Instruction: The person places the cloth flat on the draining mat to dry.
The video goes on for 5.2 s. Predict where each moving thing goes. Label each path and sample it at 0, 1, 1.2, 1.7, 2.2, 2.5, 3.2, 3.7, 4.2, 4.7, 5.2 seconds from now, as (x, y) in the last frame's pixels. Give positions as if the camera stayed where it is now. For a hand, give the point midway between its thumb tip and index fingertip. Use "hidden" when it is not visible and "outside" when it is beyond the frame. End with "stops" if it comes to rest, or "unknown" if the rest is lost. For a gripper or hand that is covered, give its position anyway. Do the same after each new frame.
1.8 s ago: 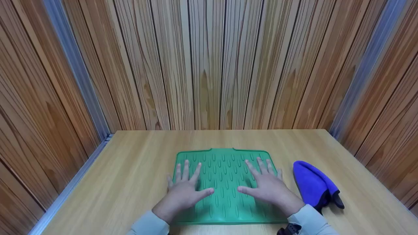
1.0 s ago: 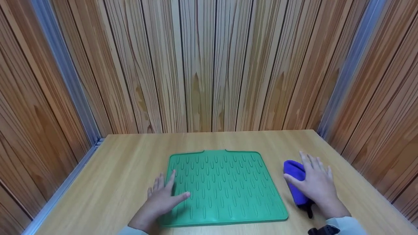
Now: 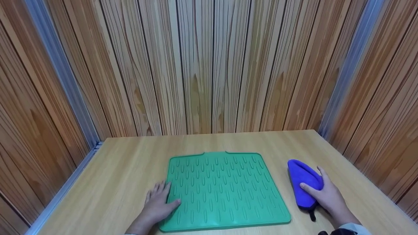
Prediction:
blue cloth with black trim: (305, 183) (308, 179) (307, 177) (302, 170) (293, 171) (287, 169) (266, 163) (245, 164) (229, 172) (221, 185) (223, 186)

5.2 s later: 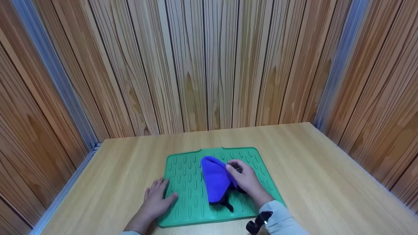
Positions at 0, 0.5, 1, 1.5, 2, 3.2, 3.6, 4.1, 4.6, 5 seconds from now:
left hand: (176, 186) (202, 188) (215, 188) (215, 185) (200, 181) (187, 180) (188, 180) (190, 178) (190, 180) (193, 181)
right hand: (230, 165) (241, 168) (240, 172) (238, 174) (246, 169) (248, 166) (249, 166) (250, 165) stops

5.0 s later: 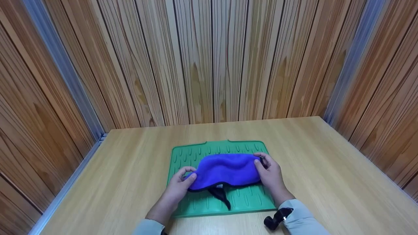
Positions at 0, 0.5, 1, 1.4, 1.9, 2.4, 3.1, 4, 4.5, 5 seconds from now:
blue cloth with black trim: (225, 170) (226, 167) (227, 175) (225, 169) (226, 184) (225, 181) (227, 186) (226, 181) (225, 177) (225, 174)
left hand: (199, 173) (190, 164) (198, 174) (188, 160) (191, 173) (191, 165) (195, 170) (190, 170) (189, 161) (194, 149)
right hand: (258, 158) (267, 150) (257, 160) (263, 149) (258, 159) (262, 153) (257, 161) (260, 160) (259, 150) (254, 143)

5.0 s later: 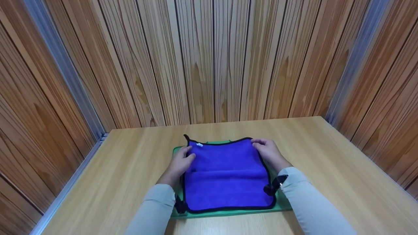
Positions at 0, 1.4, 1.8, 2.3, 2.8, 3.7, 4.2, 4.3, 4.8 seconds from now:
left hand: (195, 149) (195, 149) (194, 154) (193, 173) (195, 185) (193, 188) (191, 190) stops
right hand: (256, 143) (252, 145) (253, 147) (264, 167) (264, 179) (267, 180) (268, 182) stops

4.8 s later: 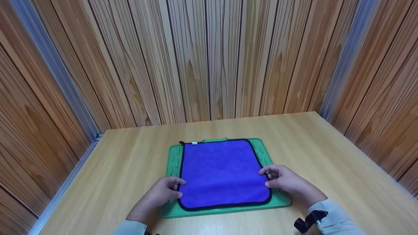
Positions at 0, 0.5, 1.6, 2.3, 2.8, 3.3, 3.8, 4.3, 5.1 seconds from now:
left hand: (187, 190) (189, 186) (187, 185) (192, 190) (191, 194) (191, 192) (191, 178) (187, 175) (189, 151)
right hand: (264, 179) (263, 181) (264, 178) (261, 182) (262, 183) (261, 183) (259, 169) (259, 164) (252, 140)

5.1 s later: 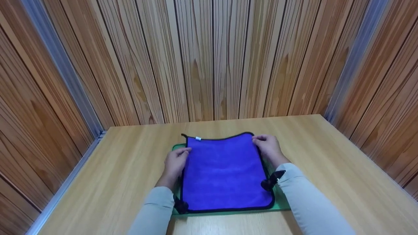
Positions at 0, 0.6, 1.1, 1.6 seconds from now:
left hand: (192, 151) (193, 154) (192, 182) (189, 192)
right hand: (255, 141) (255, 144) (263, 176) (269, 187)

